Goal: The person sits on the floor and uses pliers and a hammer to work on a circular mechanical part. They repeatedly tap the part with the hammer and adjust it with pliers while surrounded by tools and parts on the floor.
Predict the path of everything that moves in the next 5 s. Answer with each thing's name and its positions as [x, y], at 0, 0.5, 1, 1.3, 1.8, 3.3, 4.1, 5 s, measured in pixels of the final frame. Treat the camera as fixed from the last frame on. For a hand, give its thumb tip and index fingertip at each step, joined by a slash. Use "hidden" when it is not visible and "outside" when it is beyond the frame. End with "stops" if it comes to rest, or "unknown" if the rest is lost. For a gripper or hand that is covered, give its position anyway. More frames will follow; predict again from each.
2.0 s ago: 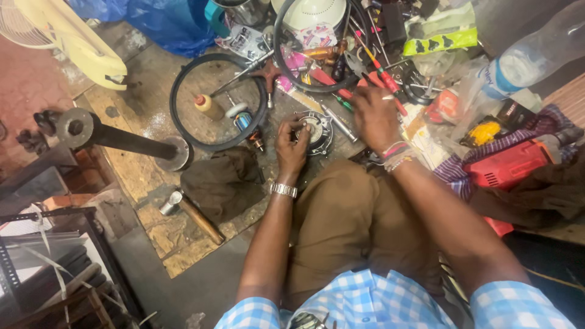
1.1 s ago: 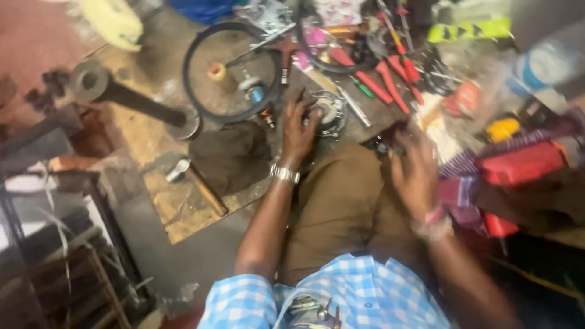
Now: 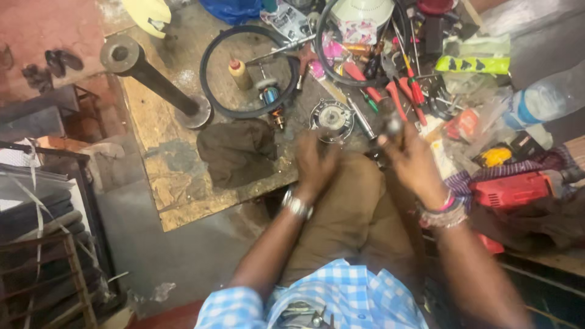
round metal motor housing: [332, 121] [336, 126] [337, 129] [337, 130] [336, 127] [302, 109] [332, 97] [318, 130]
wooden-handled hammer: [395, 135] [351, 104] [343, 108] [342, 110] [343, 110] [390, 149] [371, 138] [396, 141]
left hand: [337, 141]/[329, 128] [329, 117]/[326, 112] [330, 115]/[327, 111] [329, 115]/[325, 109] [331, 116]/[325, 111] [312, 103]/[297, 91] [306, 84]/[331, 83] [296, 118]/[321, 110]
right hand: [379, 140]/[393, 125] [354, 122]/[355, 95] [349, 122]/[348, 97] [349, 122]/[347, 96] [350, 123]/[349, 102] [385, 163]/[385, 135] [363, 116]/[367, 105] [405, 104]/[409, 90]

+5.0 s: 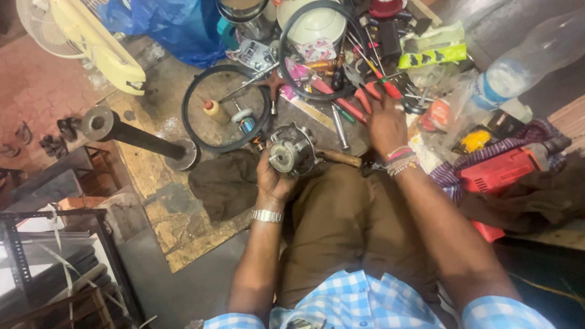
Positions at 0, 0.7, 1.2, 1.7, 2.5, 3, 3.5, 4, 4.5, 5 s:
round metal motor housing: [291, 151] [284, 121] [290, 108] [296, 111] [307, 125] [309, 128] [309, 125] [295, 115] [297, 126] [297, 123]
red-handled pliers: [366, 92] [358, 86] [339, 138] [343, 137] [345, 140] [348, 141] [347, 141] [348, 138] [348, 143] [376, 127]
left hand: [267, 143]/[291, 132] [262, 125]/[274, 113] [304, 121]/[259, 91] [322, 130]/[270, 85] [313, 136]/[283, 99] [276, 136]/[290, 115] [282, 144]/[269, 125] [279, 132]/[286, 121] [267, 131]/[271, 116] [291, 140]/[278, 107]
right hand: [370, 111]/[372, 98] [355, 99]/[367, 93] [335, 161]/[335, 155] [340, 159]/[341, 150] [352, 171]/[348, 151] [354, 170]/[350, 149] [358, 168]/[349, 143] [359, 165]/[351, 142] [359, 170]/[351, 147] [373, 159]/[364, 139]

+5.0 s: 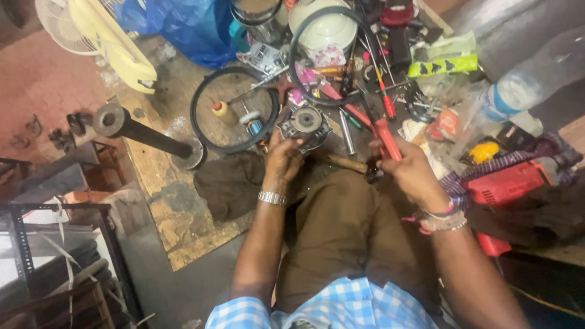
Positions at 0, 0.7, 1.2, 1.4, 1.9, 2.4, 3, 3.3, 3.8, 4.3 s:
wooden-handled hammer: [342, 162] [342, 162] [342, 162] [342, 162] [342, 162] [342, 162] [292, 183] [295, 183] [331, 121] [304, 126]
red-handled pliers: [384, 133] [381, 139] [366, 145] [344, 146] [331, 140] [328, 136] [364, 106] [371, 112] stops
left hand: [299, 143]/[287, 110] [299, 141]/[293, 120] [291, 144]/[288, 125] [303, 150]/[293, 120] [306, 145]/[296, 122] [305, 145]/[296, 122] [286, 174]/[294, 161] [303, 187]/[310, 170] [311, 132]/[296, 117] [318, 141]/[302, 117]
right hand: [380, 164]/[371, 144] [380, 168]/[380, 152] [374, 169]/[371, 145] [362, 170]/[352, 149] [351, 160]/[340, 139] [351, 151]/[345, 143] [361, 134]/[363, 109] [326, 177]/[326, 170] [346, 141]/[359, 111] [335, 149]/[333, 124]

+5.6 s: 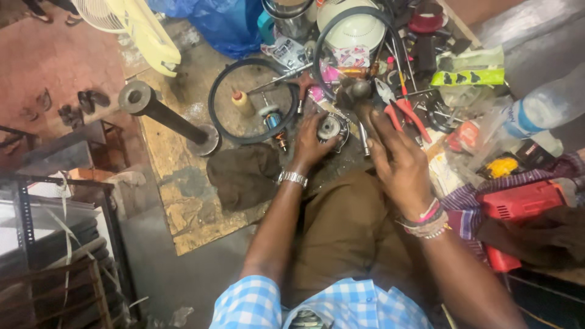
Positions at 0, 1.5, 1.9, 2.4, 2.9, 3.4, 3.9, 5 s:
round metal motor housing: [332, 129] [335, 130] [334, 126] [340, 109] [344, 114] [341, 112] [334, 119] [334, 116]
wooden-handled hammer: [365, 111] [359, 158] stops
red-handled pliers: [399, 111] [391, 104] [404, 94] [372, 136] [376, 136] [375, 141] [367, 144] [371, 143]
left hand: [339, 137]/[324, 110] [344, 140]/[325, 109] [344, 136]/[325, 107] [349, 125]/[331, 91] [350, 131]/[342, 96] [354, 139]/[335, 85] [343, 124]/[319, 82] [315, 119]/[315, 101]
right hand: [371, 142]/[376, 113] [389, 119]/[386, 106] [403, 98]/[419, 109] [375, 159]/[369, 132] [385, 162]/[384, 138] [379, 171]/[366, 157] [369, 170]/[361, 156] [375, 168]/[366, 149]

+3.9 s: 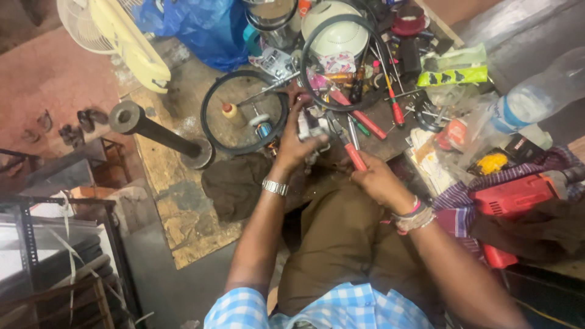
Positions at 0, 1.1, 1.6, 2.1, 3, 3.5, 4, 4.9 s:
round metal motor housing: [314, 129] [315, 126] [308, 124] [315, 125] [318, 135] [311, 136] [307, 134] [347, 145]
red-handled pliers: [352, 151] [356, 149] [354, 145] [356, 143] [358, 149] [358, 155] [352, 149] [381, 147]
left hand: [323, 133]/[299, 94] [295, 130]/[297, 112] [305, 144]/[282, 111] [296, 130]/[301, 108] [304, 137]/[293, 106] [281, 118]/[314, 139] [273, 128]/[303, 138] [345, 172]/[340, 133]
right hand: [353, 176]/[345, 163] [359, 174]/[350, 155] [359, 169]/[348, 155] [359, 168]/[350, 156] [362, 177]/[349, 163] [363, 181]/[357, 157] [355, 175]/[344, 161] [377, 166]/[370, 151]

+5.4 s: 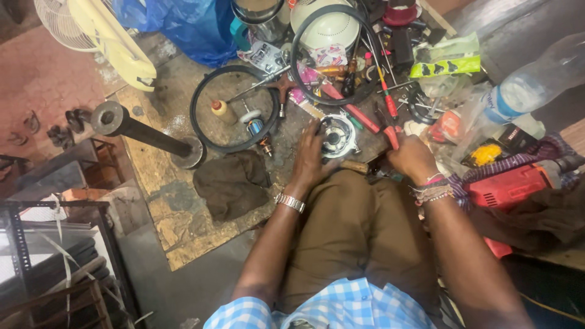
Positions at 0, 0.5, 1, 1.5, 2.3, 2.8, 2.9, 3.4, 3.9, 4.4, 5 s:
round metal motor housing: [336, 137] [334, 132] [324, 139] [319, 134] [320, 136] [321, 135] [321, 136] [324, 137] [261, 154] [287, 137] [315, 123]
red-handled pliers: [390, 133] [395, 132] [360, 143] [350, 137] [345, 146] [347, 145] [347, 146] [359, 151] [362, 144] [377, 136] [408, 123]
left hand: [340, 159]/[325, 135] [335, 152]/[325, 145] [323, 161]/[315, 149] [321, 159]/[312, 144] [321, 161]/[310, 148] [326, 163]/[311, 145] [327, 161]/[311, 144] [328, 161]/[313, 143] [274, 171]/[253, 167] [296, 157]/[279, 144] [321, 153]/[305, 140]
right hand: [393, 151]/[395, 141] [399, 154]/[405, 129] [372, 153]/[367, 143] [362, 149]/[358, 141] [360, 158]/[353, 149] [366, 159]/[360, 149] [367, 159]/[361, 151] [366, 171]/[363, 155] [370, 164]/[364, 149] [385, 159]/[380, 133] [408, 144]/[416, 122]

